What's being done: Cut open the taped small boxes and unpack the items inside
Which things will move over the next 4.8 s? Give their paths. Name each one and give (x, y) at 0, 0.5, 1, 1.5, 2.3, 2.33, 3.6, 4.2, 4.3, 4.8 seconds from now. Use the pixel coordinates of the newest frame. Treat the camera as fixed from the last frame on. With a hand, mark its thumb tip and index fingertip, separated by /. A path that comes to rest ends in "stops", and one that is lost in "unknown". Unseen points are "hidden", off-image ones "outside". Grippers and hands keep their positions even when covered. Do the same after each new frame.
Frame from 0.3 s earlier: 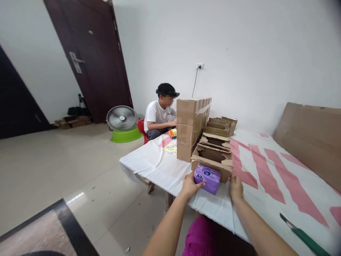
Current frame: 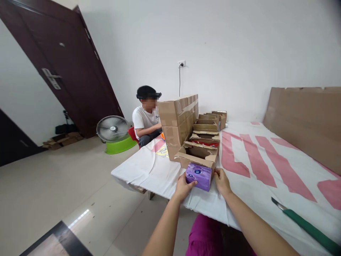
small open cardboard box: (199, 157) (201, 156) (204, 153) stops
right hand: (215, 172)/(214, 171) (218, 170)/(217, 172) (212, 171)/(211, 180) (207, 179)/(210, 175) (214, 172)/(213, 170) (212, 172)/(212, 171) (207, 179)/(209, 176) stops

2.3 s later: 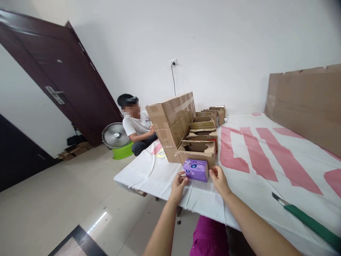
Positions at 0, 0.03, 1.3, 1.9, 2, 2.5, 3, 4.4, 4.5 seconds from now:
right hand: (209, 171)/(210, 169) (208, 171)/(208, 170) (203, 178)/(206, 176) stops

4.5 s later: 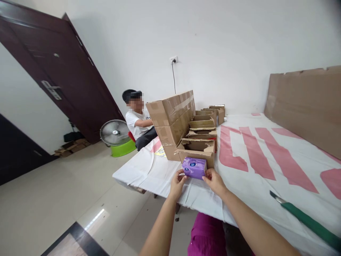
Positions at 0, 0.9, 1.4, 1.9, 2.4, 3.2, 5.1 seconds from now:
purple tissue pack: (194, 168) (194, 168) (194, 168) (193, 169) (193, 169) (193, 169) (207, 172)
small taped cardboard box: hidden hidden hidden (136, 154) (136, 154) (155, 165) hidden
left hand: (187, 175)/(185, 170) (187, 176)/(185, 170) (187, 176)/(185, 170) (183, 176)/(180, 171) (155, 160)/(144, 153) (145, 157)/(140, 158) (215, 183)/(218, 178)
right hand: (204, 176)/(206, 175) (204, 176)/(206, 175) (204, 177)/(205, 176) (211, 212)/(207, 194) (220, 222)/(209, 197) (220, 221)/(208, 198) unknown

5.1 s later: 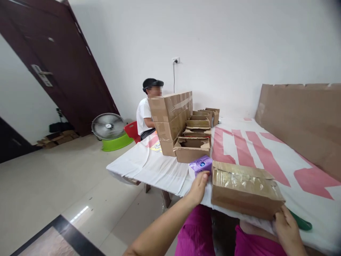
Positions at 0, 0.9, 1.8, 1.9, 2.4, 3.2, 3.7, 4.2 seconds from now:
purple tissue pack: (200, 166) (188, 162) (189, 161) (189, 160) (191, 153) (192, 152) (191, 155) (190, 155)
small taped cardboard box: hidden (242, 189) (239, 189) (239, 188) (239, 189) (239, 188) (236, 187) (227, 183)
left hand: (206, 174)/(209, 171) (187, 165)/(186, 155) (188, 165)/(186, 155) (188, 164)/(186, 154) (190, 157)/(188, 149) (190, 156)/(189, 148) (188, 155)/(183, 150) (188, 156)/(186, 152)

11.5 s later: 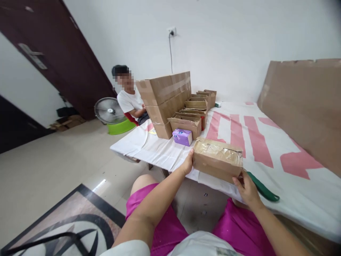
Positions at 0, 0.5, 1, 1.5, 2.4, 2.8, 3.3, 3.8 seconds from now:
small taped cardboard box: (217, 160) (222, 161) (219, 162) (209, 158) stops
green utility knife: (261, 187) (261, 187) (261, 187) (264, 170) (224, 150) (254, 150) (265, 186) (237, 184)
left hand: (193, 148)/(203, 149) (202, 144)/(200, 144) (198, 144)/(199, 146) (198, 145)/(201, 144) (198, 147)/(198, 147) (198, 146)/(198, 147) (197, 148)/(199, 148) (200, 151)/(203, 145)
right hand: (235, 178)/(237, 170) (235, 180)/(239, 180) (248, 179)/(247, 176) (266, 173)/(265, 168) (226, 152)/(225, 149) (254, 153)/(251, 147) (260, 188)/(261, 181) (234, 158)/(233, 154)

